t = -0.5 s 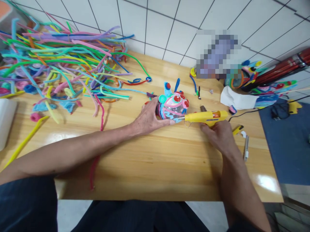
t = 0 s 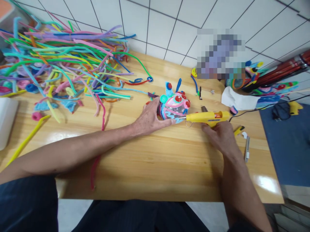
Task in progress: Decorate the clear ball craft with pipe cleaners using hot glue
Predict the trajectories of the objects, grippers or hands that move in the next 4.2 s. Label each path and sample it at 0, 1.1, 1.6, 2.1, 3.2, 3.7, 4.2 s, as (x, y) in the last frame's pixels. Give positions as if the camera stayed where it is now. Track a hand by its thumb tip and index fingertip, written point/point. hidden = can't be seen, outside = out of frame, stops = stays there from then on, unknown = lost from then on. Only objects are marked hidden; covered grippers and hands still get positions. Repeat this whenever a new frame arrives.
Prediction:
yellow hot glue gun: (209, 118) (210, 118) (210, 118) (249, 104) (232, 110) stops
small metal scissors: hidden hidden hidden (203, 123) (203, 123) (208, 123) (185, 124)
right hand: (202, 124)/(205, 128) (202, 124)/(206, 130) (203, 125)/(209, 131) (228, 111)/(229, 113) (206, 126)/(205, 123) (206, 122)/(205, 124) (184, 126)/(184, 123)

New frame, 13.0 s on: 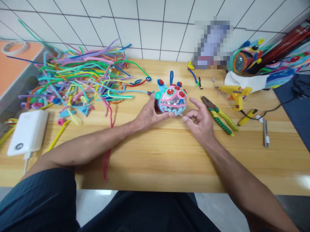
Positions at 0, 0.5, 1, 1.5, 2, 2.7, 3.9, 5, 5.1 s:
ball craft decorated with pipe cleaners: (171, 101) (170, 99) (173, 97) (170, 92) stops
small metal scissors: (184, 117) (193, 103) (191, 104) stops
right hand: (182, 117)/(187, 99) (191, 108)/(196, 99) (182, 114)/(185, 102) (183, 112)/(188, 100) (185, 111)/(190, 101) (184, 113)/(188, 104) (160, 130)/(153, 124) (172, 122)/(164, 113) (173, 122)/(164, 111)

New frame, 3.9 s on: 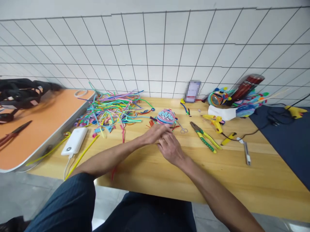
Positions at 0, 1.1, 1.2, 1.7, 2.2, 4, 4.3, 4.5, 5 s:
ball craft decorated with pipe cleaners: (167, 118) (167, 118) (167, 118) (167, 118) (175, 95) (170, 108) (172, 99) (171, 88) (170, 94)
right hand: (158, 143)/(153, 138) (163, 136)/(161, 131) (164, 135)/(160, 129) (177, 117)/(179, 123) (184, 97)/(182, 97) (175, 107)/(176, 106) (177, 99)/(179, 97) (181, 87)/(181, 86) (171, 71)/(177, 75)

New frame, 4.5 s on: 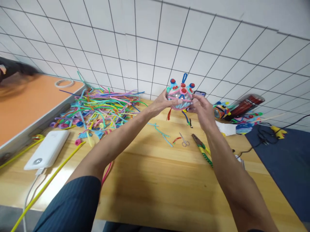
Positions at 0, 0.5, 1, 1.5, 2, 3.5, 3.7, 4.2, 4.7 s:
ball craft decorated with pipe cleaners: (180, 97) (182, 106) (192, 95) (191, 97) (181, 106) (179, 107) (174, 113) (172, 118) (175, 116)
left hand: (184, 101)/(179, 92) (185, 121)/(179, 100) (158, 118)/(155, 121) (158, 126)/(155, 130) (161, 131)/(161, 132) (162, 134)/(165, 132) (162, 135)/(162, 137) stops
right hand: (192, 98)/(190, 96) (189, 81)/(193, 86) (203, 68)/(208, 73) (200, 72)/(207, 76) (185, 88)/(190, 92) (183, 89)/(188, 94) (177, 95)/(183, 101) (174, 104)/(180, 108) (175, 106)/(179, 108)

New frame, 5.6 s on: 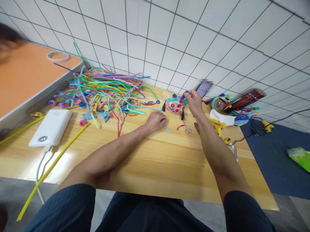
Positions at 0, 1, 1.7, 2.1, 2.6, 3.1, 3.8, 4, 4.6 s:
left hand: (164, 120)/(165, 122) (164, 118)/(166, 114) (170, 113)/(169, 103) (171, 115)/(168, 104) stops
right hand: (183, 92)/(185, 97) (190, 111)/(189, 109) (179, 116)/(180, 106) (179, 117)/(181, 107) stops

